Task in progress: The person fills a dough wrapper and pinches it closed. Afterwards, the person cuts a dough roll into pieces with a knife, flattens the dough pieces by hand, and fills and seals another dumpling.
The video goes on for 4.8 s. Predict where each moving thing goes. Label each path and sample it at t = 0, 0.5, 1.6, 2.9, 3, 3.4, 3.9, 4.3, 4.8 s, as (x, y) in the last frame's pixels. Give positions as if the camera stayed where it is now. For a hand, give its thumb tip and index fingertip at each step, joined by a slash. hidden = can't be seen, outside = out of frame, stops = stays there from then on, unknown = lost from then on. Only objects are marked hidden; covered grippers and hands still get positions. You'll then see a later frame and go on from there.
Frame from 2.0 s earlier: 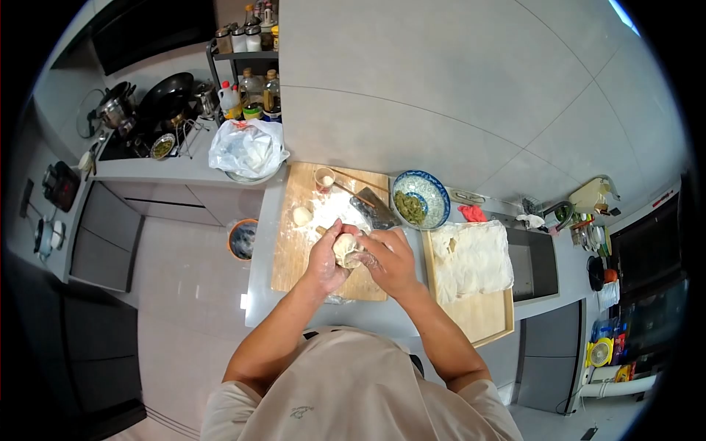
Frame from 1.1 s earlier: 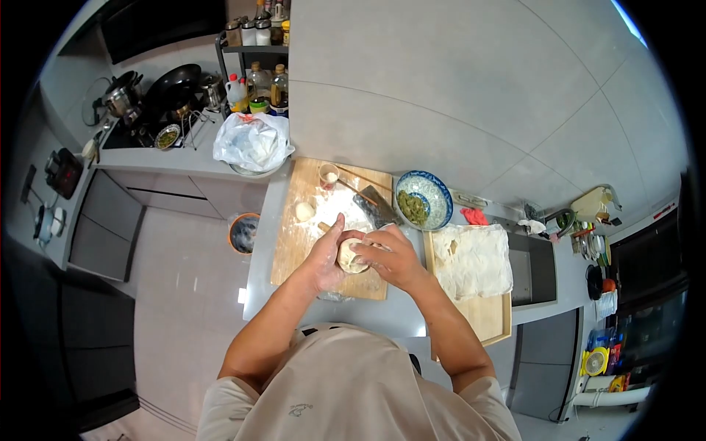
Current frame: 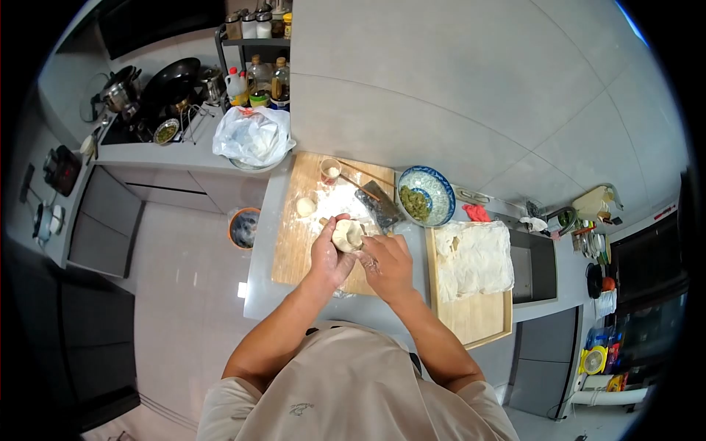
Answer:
pleated dumpling: (347, 236) (350, 232) (315, 218) (334, 229) (336, 232) (333, 238) stops
left hand: (330, 219)/(346, 217) (337, 216)/(353, 217) (303, 208)/(311, 205) (322, 213)/(335, 202) (321, 211)/(339, 205) (322, 214)/(330, 219) (324, 223)/(329, 221) (326, 221)/(333, 224) (319, 207)/(339, 222)
right hand: (360, 254)/(365, 242) (360, 249)/(354, 236) (331, 210)/(326, 203) (343, 238)/(352, 235) (346, 238)/(355, 235) (349, 247)/(353, 239) (349, 245)/(350, 234) (347, 244)/(347, 234) (345, 240)/(342, 232)

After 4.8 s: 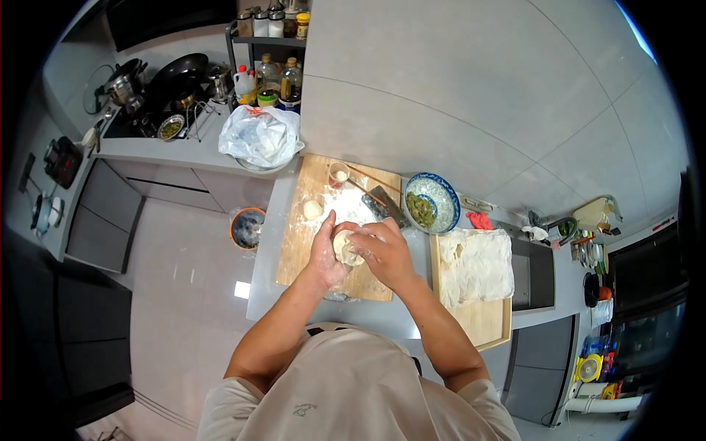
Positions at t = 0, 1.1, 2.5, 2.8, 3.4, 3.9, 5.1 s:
pleated dumpling: (347, 248) (349, 251) (347, 232) (348, 233) (345, 235) (346, 235) (316, 226)
left hand: (331, 212)/(352, 228) (336, 216)/(363, 228) (334, 216)/(346, 217) (335, 218)/(347, 217) (332, 218)/(345, 218) (336, 217)/(348, 217) (305, 214)/(313, 213)
right hand: (359, 247)/(357, 239) (356, 255)/(352, 246) (360, 248)/(356, 237) (356, 244)/(354, 236) (358, 246)/(357, 234) (364, 250)/(365, 242) (337, 214)/(330, 211)

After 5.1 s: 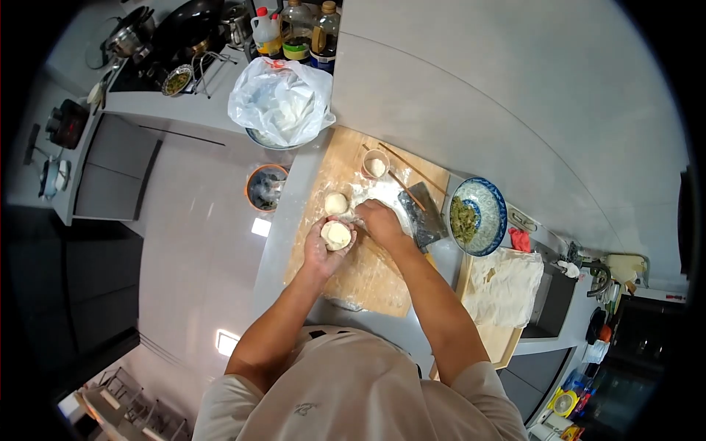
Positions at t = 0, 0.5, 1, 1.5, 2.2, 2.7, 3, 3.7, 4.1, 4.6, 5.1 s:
pleated dumpling: (335, 235) (350, 244) (349, 269) (356, 279) (409, 324) (473, 356) (461, 339) (368, 209) (363, 208) (459, 295) (475, 347)
left hand: (325, 217)/(334, 218) (340, 222)/(352, 223) (341, 240)/(352, 244) (349, 250)/(360, 255) (402, 282)/(425, 303) (474, 325)/(472, 329) (443, 306)/(447, 308) (352, 236)/(355, 230) (347, 226)/(351, 219) (442, 278)/(447, 275) (465, 332)/(465, 327)
right hand: (365, 217)/(357, 211) (375, 263)/(361, 251) (372, 288)/(362, 280) (368, 294)/(380, 277) (403, 342)/(422, 318) (466, 363)/(482, 349) (454, 347)/(467, 329) (375, 222)/(372, 197) (375, 217)/(367, 194) (453, 303)/(466, 286) (469, 352)/(483, 340)

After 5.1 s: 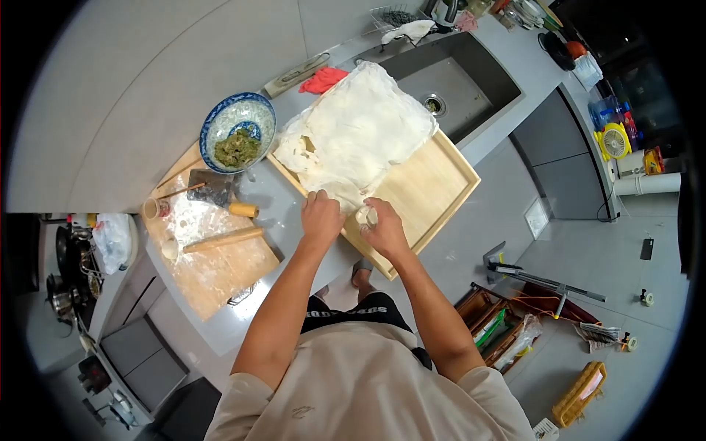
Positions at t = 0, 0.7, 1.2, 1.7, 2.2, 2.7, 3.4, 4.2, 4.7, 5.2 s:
pleated dumpling: (366, 217) (339, 198) (336, 195) hidden hidden hidden hidden hidden hidden hidden
lump of dough: (170, 250) (170, 250) (170, 250) (170, 250) (170, 250) (170, 250) (170, 246) (175, 263) (181, 272) (186, 273)
white cloth: (355, 135) (358, 118) (357, 121) (355, 136) stops
wooden rolling pin: (224, 239) (224, 239) (224, 239) (224, 239) (224, 239) (224, 239) (215, 217) stops
left hand: (341, 215)/(336, 211) (317, 152)/(313, 152) (321, 162)/(317, 160) (337, 215)/(333, 212) (297, 236)/(295, 225) (199, 287)/(198, 281) (171, 256)/(157, 242) (178, 276)/(169, 263) (184, 276)/(185, 272) (195, 287)/(185, 273)
right hand: (366, 228)/(368, 201) (336, 209)/(339, 183) (341, 204)/(345, 178) (382, 201)/(374, 190) (332, 205)/(325, 194) (223, 274)/(215, 266) (184, 238)/(176, 226) (172, 263)/(173, 254) (166, 257)/(168, 252) (173, 284)/(167, 274)

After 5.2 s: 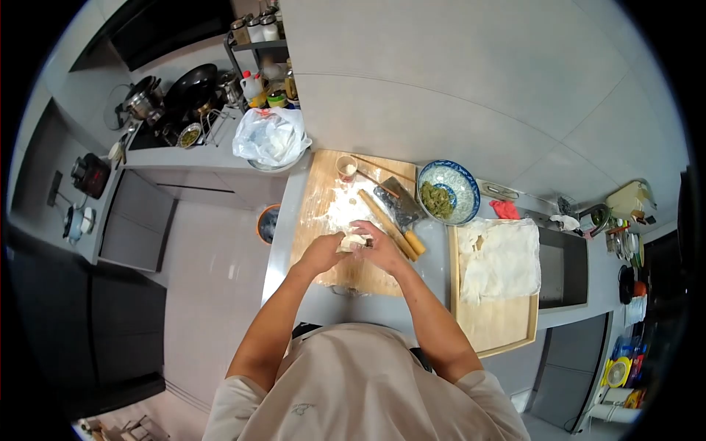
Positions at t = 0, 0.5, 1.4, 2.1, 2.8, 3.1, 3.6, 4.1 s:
lump of dough: (353, 241) (339, 236) (347, 242) (346, 257) (344, 255) (344, 255) (347, 248) (354, 234)
left hand: (350, 257)/(347, 239) (340, 242)/(330, 231) (326, 254)/(336, 233) (300, 246)/(305, 230) (305, 249)/(310, 234) (325, 255)/(329, 241) (338, 257)/(341, 242) (354, 244)/(350, 228)
right hand: (352, 240)/(353, 229) (359, 245)/(358, 237) (358, 245)/(356, 231) (326, 278)/(342, 252) (326, 235)/(342, 213) (354, 240)/(363, 220) (359, 254)/(358, 243) (398, 240)/(400, 229)

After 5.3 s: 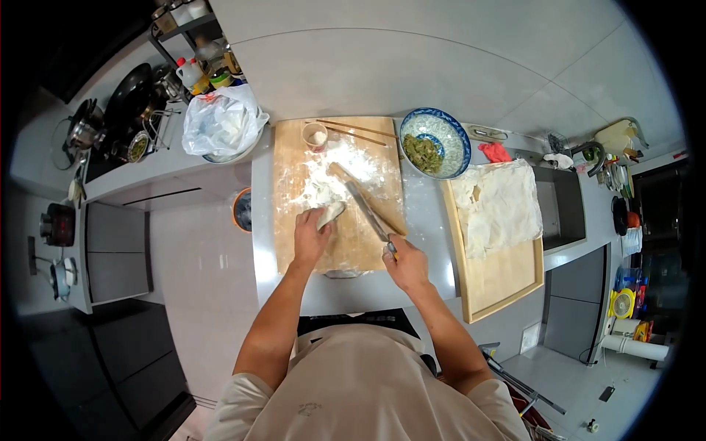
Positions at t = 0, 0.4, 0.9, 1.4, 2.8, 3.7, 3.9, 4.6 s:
lump of dough: (330, 214) (328, 213) (322, 221) (317, 225) (317, 224) hidden hidden hidden
cleaver with wooden handle: (365, 209) (347, 227) (345, 218) (339, 234) (368, 187) (372, 159) stops
small dough piece: hidden hidden hidden (328, 214) (328, 214) (328, 214) (328, 214) (315, 225)
left hand: (329, 223)/(324, 209) (326, 227)/(326, 213) (326, 228)/(323, 215) (319, 235)/(317, 222) (304, 206)/(300, 195) (294, 205)/(290, 190) (298, 202)/(298, 186) (312, 221)/(314, 217)
right hand: (388, 251)/(392, 236) (374, 266)/(377, 250) (366, 256)/(371, 247) (366, 272)/(369, 259) (384, 236)/(383, 214) (340, 211)/(331, 200) (342, 208)/(336, 194) (317, 227)/(311, 216)

